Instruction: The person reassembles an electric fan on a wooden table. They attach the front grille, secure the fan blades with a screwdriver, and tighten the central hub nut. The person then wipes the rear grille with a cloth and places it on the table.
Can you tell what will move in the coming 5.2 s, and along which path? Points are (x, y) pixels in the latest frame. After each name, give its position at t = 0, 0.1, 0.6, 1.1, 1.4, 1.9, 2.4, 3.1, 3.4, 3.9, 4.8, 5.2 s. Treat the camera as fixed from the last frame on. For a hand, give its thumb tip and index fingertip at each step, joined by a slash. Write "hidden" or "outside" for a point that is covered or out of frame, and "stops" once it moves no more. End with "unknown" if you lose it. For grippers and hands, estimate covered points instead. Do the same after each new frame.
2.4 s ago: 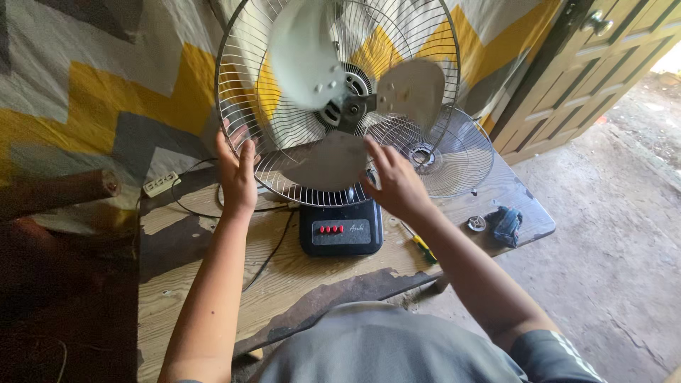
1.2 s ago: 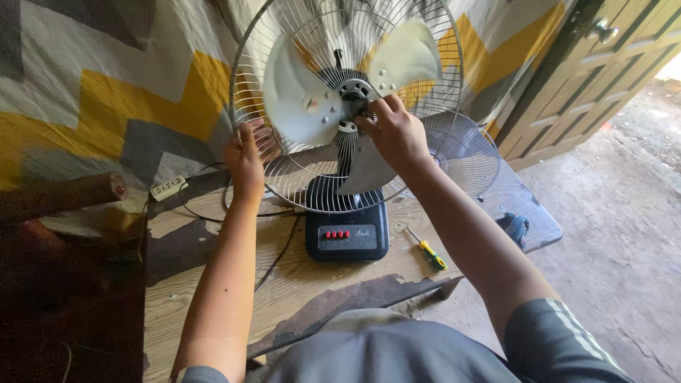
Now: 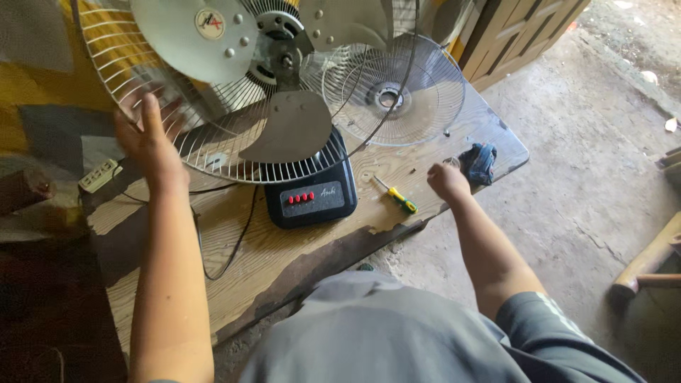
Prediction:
electric fan with wire rear grille: (275, 48) (277, 47) (290, 54) (290, 61) (288, 67) (295, 86) (290, 80) stops
three-blade metal propeller: (285, 61) (285, 61) (285, 61) (285, 61) (280, 98) (288, 117) (300, 106) (300, 106) (300, 106) (300, 106) (297, 115) (309, 114)
small dark screw: (413, 170) (413, 170) (413, 170) (413, 170) (413, 170) (413, 170) (413, 170) hidden hidden hidden (292, 96) (324, 119)
left hand: (148, 98)/(138, 89) (143, 95)/(108, 80) (84, 14)/outside (90, 22)/(126, 20) (88, 55)/(120, 41) (110, 107)/(134, 80) (112, 92)/(134, 93) (139, 151)/(67, 141) (250, 190)/(227, 181) (303, 159)/(284, 127) (256, 177)/(251, 152) (222, 163)/(192, 139)
right hand: (428, 175)/(429, 172) (425, 183)/(429, 174) (448, 88)/(449, 83) outside outside/(411, 0) (432, 26)/(419, 23) (461, 69)/(451, 66) (416, 173)/(418, 164) (414, 170)/(416, 164) (412, 171)/(418, 166) (330, 119)/(337, 107) (346, 133)/(352, 121)

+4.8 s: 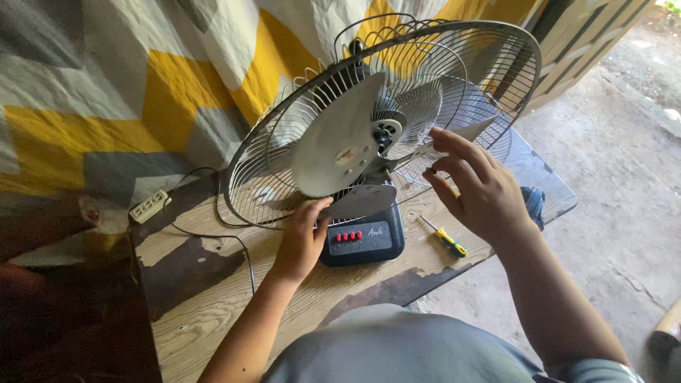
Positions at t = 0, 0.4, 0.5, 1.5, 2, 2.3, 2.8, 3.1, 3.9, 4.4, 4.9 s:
electric fan with wire rear grille: (378, 134) (378, 134) (378, 134) (378, 134) (378, 134) (378, 134) (378, 134) (378, 134) (378, 134) (385, 144) (380, 152)
three-blade metal propeller: (381, 167) (394, 168) (395, 166) (403, 173) (395, 174) (397, 174) (403, 174) (405, 179) (410, 177) (407, 168) (405, 173)
small dark screw: (430, 172) (434, 185) (432, 184) hidden hidden (469, 173) (462, 150) hidden hidden hidden hidden
left hand: (330, 221)/(329, 198) (306, 210)/(285, 188) (303, 210)/(282, 190) (354, 238)/(323, 224) (344, 235)/(284, 205) (324, 224)/(297, 205) (376, 244)/(351, 206) (321, 272)/(289, 265) (341, 219)/(309, 193) (320, 212)/(301, 196) (323, 211)/(305, 193)
right hand: (428, 179)/(438, 169) (433, 188)/(441, 178) (433, 189)/(441, 180) (382, 236)/(387, 224) (402, 246)/(410, 232) (475, 166)/(496, 154) (473, 150)/(484, 137) (474, 158)/(482, 149) (444, 175)/(448, 170) (442, 156)/(441, 144) (397, 151)/(396, 150)

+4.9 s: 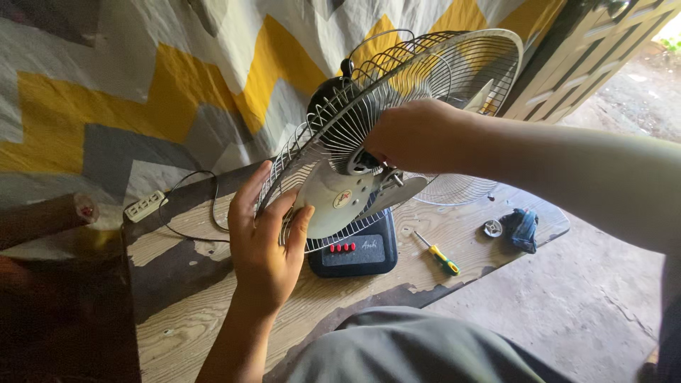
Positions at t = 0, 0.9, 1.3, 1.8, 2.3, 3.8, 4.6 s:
right hand: (386, 158)/(385, 156) (383, 166)/(392, 151) (384, 167)/(394, 151) (387, 166)/(396, 157) stops

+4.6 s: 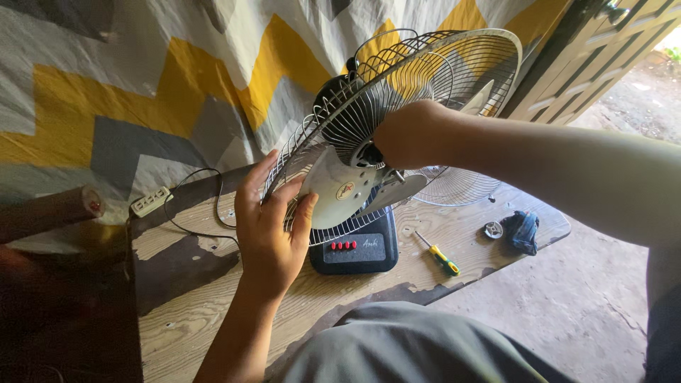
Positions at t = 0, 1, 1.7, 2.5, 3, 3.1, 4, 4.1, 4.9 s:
electric fan with wire rear grille: (368, 152) (384, 146) (403, 146) (402, 147) (397, 152) stops
three-blade metal propeller: (392, 173) (400, 170) (415, 169) (412, 172) (408, 176) stops
yellow and green screwdriver: (437, 253) (437, 253) (437, 247) (555, 102) (462, 121) (461, 122) (448, 132) (445, 133) (439, 125)
left hand: (315, 196)/(301, 180) (318, 193)/(297, 184) (334, 179)/(306, 185) (328, 178)/(301, 183) (324, 181)/(297, 178) stops
right hand: (391, 153)/(403, 153) (457, 193)/(468, 196) (444, 266)/(451, 252) (578, 104)/(610, 51) (470, 113)/(465, 77) (469, 115)/(462, 79) (460, 125)/(432, 103) (456, 128)/(428, 109) (444, 112)/(434, 77)

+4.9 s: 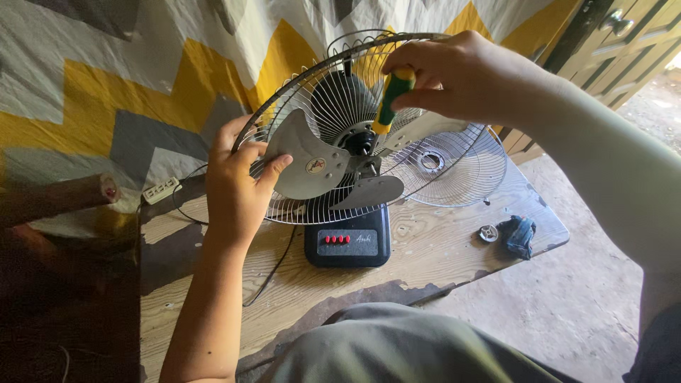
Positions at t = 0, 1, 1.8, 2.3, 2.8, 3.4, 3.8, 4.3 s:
right hand: (396, 101)/(387, 68) (399, 93)/(389, 70) (397, 97)/(392, 65) (374, 92)/(382, 53) (396, 106)/(396, 84) (385, 111)/(399, 89) (390, 85)/(409, 91) (391, 72)/(409, 82)

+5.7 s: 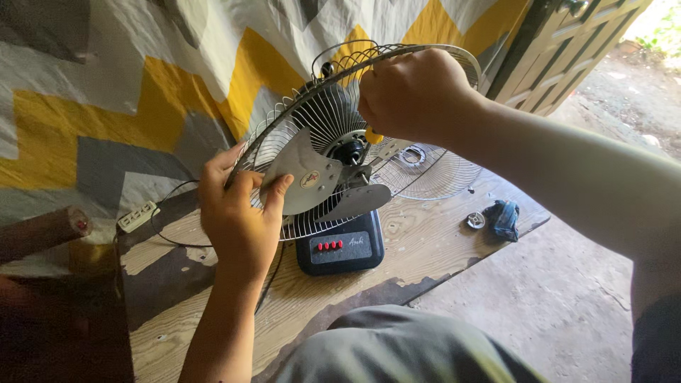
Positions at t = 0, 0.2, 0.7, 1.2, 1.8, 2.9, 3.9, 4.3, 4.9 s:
yellow and green screwdriver: (373, 134) (376, 136) (383, 124) (415, 122) (430, 229) (423, 249) hidden hidden (425, 273)
left hand: (293, 179)/(262, 187) (292, 180)/(263, 187) (289, 182)/(268, 181) (288, 180)/(269, 185) (283, 185)/(258, 190) (283, 229)/(271, 231) stops
right hand: (367, 92)/(396, 100) (370, 96)/(399, 100) (364, 108)/(373, 70) (392, 99)/(413, 62) (454, 230)/(459, 233) (419, 252)/(426, 239) (366, 183)/(374, 184) (361, 201)/(366, 202) (364, 188)/(364, 179)

